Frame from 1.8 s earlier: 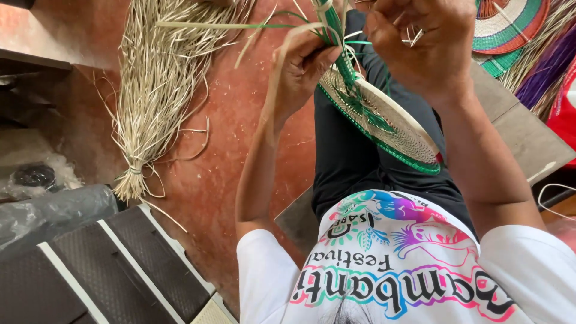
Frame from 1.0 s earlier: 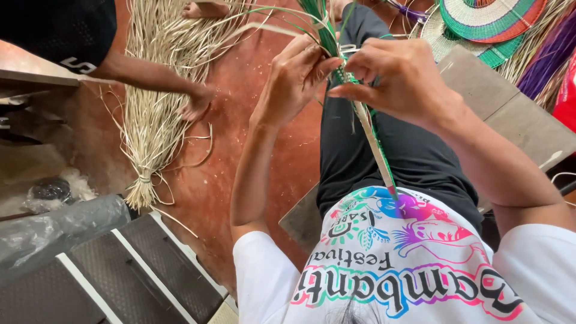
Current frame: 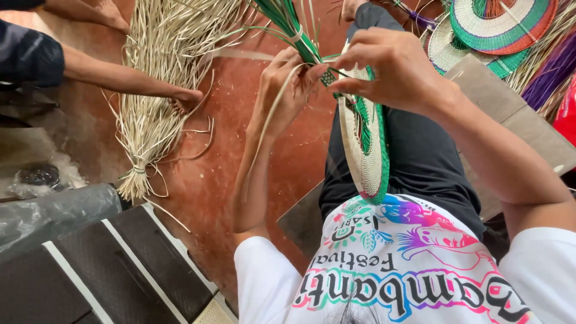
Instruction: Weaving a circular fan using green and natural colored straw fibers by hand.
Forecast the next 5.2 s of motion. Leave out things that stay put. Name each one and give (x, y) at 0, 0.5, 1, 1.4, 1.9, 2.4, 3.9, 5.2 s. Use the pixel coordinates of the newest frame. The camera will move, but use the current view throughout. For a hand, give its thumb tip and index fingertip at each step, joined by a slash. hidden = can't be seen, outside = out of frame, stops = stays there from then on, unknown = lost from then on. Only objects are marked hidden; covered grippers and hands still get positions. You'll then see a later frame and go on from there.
green and cream woven straw fan: (362, 117) (362, 115) (351, 112) (347, 112) (346, 115) (359, 132) (377, 108) (360, 114)
left hand: (324, 69)/(316, 69) (319, 70)/(317, 66) (312, 71)/(310, 74) (295, 67)/(297, 69) (309, 72)/(300, 78) (329, 72)/(333, 62) (361, 41)/(365, 27) (322, 62)/(326, 50)
right hand: (338, 91)/(337, 76) (310, 55)/(306, 31) (311, 43)/(327, 28) (318, 71)/(315, 65) (311, 72)/(308, 69) (332, 60)/(336, 45) (375, 23)/(381, 8) (331, 75)/(326, 50)

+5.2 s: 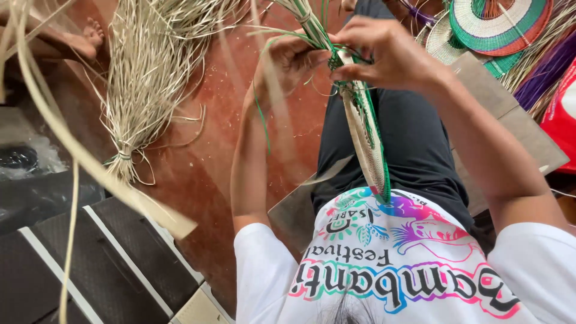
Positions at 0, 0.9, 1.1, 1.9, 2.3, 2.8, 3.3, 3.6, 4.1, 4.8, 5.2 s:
green and cream woven straw fan: (363, 112) (377, 122) (379, 119) (377, 117) (377, 119) (375, 123) (383, 118) (383, 118) (378, 122) (390, 106) (380, 106)
left hand: (327, 59)/(332, 46) (366, 49)/(373, 45) (362, 47)/(372, 31) (357, 44)/(364, 40) (356, 47)/(365, 39) (356, 47)/(361, 25) (361, 52)/(363, 44) (359, 47)/(349, 58) (362, 54)/(348, 53) (361, 40)/(369, 28) (360, 50)/(357, 39)
right hand: (336, 72)/(332, 46) (369, 39)/(387, 25) (376, 17)/(384, 14) (361, 7)/(379, 19) (353, 14)/(369, 17) (346, 102)/(352, 77) (386, 16)/(369, 23) (370, 28)/(377, 12) (373, 59)/(372, 57) (370, 67)/(370, 63) (365, 78)/(373, 68)

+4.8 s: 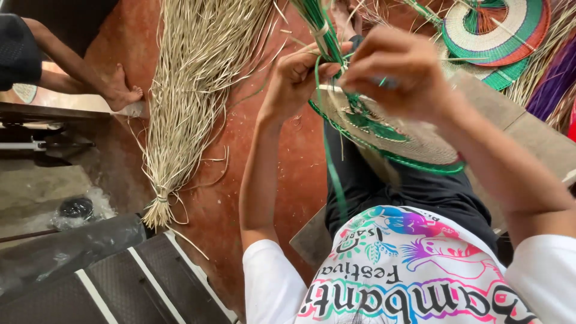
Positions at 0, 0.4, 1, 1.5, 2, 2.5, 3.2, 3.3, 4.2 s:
green and cream woven straw fan: (369, 121) (361, 123) (360, 119) (349, 126) (330, 127) (338, 126) (336, 144) (338, 144) (343, 136)
left hand: (338, 68)/(343, 57) (337, 77)/(332, 68) (325, 81)/(328, 64) (318, 93)/(310, 73) (292, 95)/(294, 98) (304, 96)/(295, 86) (305, 90)/(297, 89) (305, 82)/(302, 77) (314, 74)/(306, 82)
right hand: (343, 90)/(341, 87) (345, 99)/(351, 90) (336, 89)/(339, 87) (334, 96)/(334, 95) (300, 84)/(295, 82) (317, 90)/(317, 83) (331, 121)/(327, 116) (321, 123)/(325, 115) (343, 111)/(345, 108)

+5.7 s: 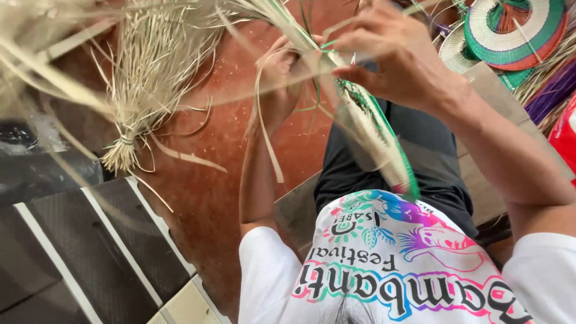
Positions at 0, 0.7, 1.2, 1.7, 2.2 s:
green and cream woven straw fan: (367, 117) (383, 132) (393, 118) (386, 127) (389, 123)
left hand: (318, 54)/(319, 50) (334, 88)/(340, 72) (363, 55)/(360, 55) (358, 40)/(346, 58) (360, 47)/(355, 52)
right hand: (335, 73)/(337, 51) (353, 99)/(354, 85) (375, 42)/(383, 16) (372, 78)/(365, 80) (371, 96)/(373, 69)

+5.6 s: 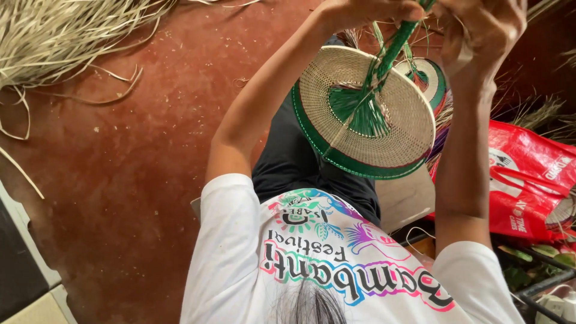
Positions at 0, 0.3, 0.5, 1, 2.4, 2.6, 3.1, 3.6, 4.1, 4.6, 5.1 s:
green and cream woven straw fan: (364, 101) (355, 101) (358, 101) (360, 101) (361, 115) (357, 124) (359, 122) (350, 122) (364, 110) (362, 135) (357, 135)

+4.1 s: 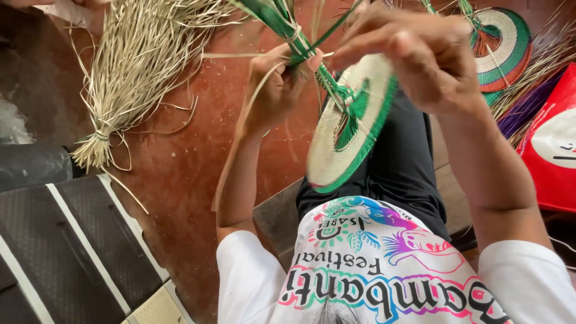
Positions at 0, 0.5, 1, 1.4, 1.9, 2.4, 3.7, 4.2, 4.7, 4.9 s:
green and cream woven straw fan: (352, 108) (363, 131) (359, 129) (367, 127) (362, 125) (377, 119) (352, 109) (353, 114) (379, 134) (383, 132)
left hand: (321, 63)/(320, 66) (344, 67)/(346, 58) (343, 62)/(327, 67) (357, 60)/(347, 61) (356, 48)/(336, 52) (378, 49)/(376, 48) (312, 72)/(315, 64) (306, 79)/(310, 67) (334, 83)/(330, 68) (350, 65)/(345, 59)
right hand: (375, 52)/(340, 57) (354, 42)/(355, 48) (350, 82)/(361, 77) (392, 36)/(376, 10) (360, 74)/(373, 69) (465, 46)/(412, 36) (330, 75)/(329, 78) (319, 87)/(305, 56) (336, 91)/(360, 95) (348, 78)/(369, 85)

